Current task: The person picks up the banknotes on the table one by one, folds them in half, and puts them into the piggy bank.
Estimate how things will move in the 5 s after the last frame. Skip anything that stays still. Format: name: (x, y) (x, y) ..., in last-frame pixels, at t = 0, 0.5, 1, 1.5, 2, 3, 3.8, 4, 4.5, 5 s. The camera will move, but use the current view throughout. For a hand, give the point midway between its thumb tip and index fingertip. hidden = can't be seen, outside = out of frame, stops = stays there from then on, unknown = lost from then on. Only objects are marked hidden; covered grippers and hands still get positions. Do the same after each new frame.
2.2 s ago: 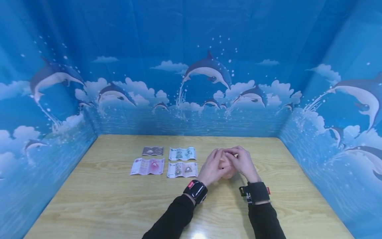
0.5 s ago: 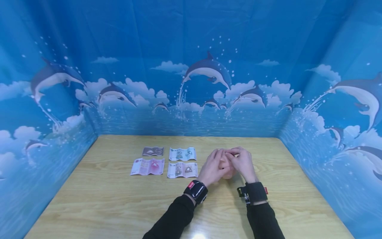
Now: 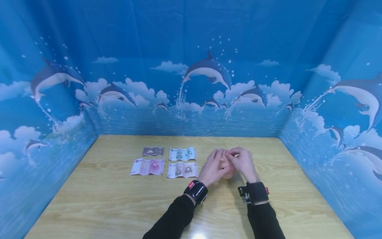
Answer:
left hand: (225, 158) (225, 158) (226, 158) (217, 159) (205, 161) (183, 165) (181, 169) (179, 170) (180, 176) (182, 172)
right hand: (226, 154) (228, 151) (227, 151) (218, 151) (205, 157) (190, 166) (190, 168) (190, 169) (190, 170) (190, 174)

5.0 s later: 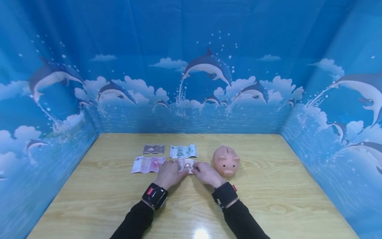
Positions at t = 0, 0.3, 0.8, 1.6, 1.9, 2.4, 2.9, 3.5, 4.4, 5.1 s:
light brown 20-yuan banknote: (185, 165) (185, 166) (185, 162) (185, 155) (186, 155) (188, 156) (188, 155) (187, 155) (190, 153) (190, 152)
left hand: (183, 170) (181, 171) (182, 161) (184, 153) (185, 153) (183, 152) (183, 153) (183, 154) (186, 153) (189, 154)
right hand: (191, 172) (188, 169) (189, 165) (192, 151) (191, 151) (192, 153) (193, 152) (192, 153) (194, 152) (191, 154)

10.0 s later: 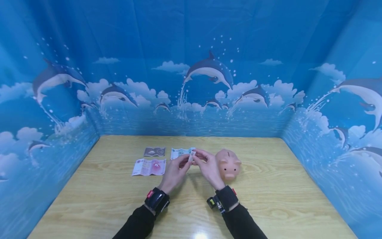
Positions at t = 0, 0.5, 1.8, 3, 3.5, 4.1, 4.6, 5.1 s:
light brown 20-yuan banknote: (192, 157) (192, 157) (193, 155) (200, 153) (206, 154) (211, 151) (216, 149) (220, 148)
left hand: (191, 158) (191, 158) (191, 163) (195, 162) (201, 163) (207, 159) (211, 157) (217, 154)
right hand: (192, 153) (192, 153) (194, 153) (195, 155) (201, 157) (206, 153) (211, 151) (216, 149)

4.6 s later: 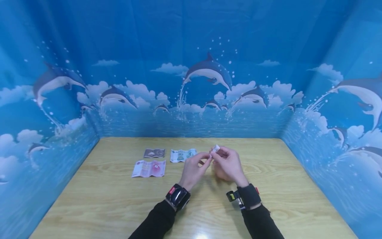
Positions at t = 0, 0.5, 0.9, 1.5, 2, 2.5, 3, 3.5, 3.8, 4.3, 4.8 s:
light brown 20-yuan banknote: (215, 150) (220, 148) (223, 146) (229, 146) (232, 146) (232, 147) (232, 148) (231, 150) (231, 149) (229, 151) (228, 152)
left hand: (211, 158) (216, 155) (220, 153) (224, 153) (227, 156) (228, 158) stops
right hand: (210, 152) (215, 149) (219, 147) (225, 146) (228, 146) (230, 147) (229, 149) (227, 151) (227, 149) stops

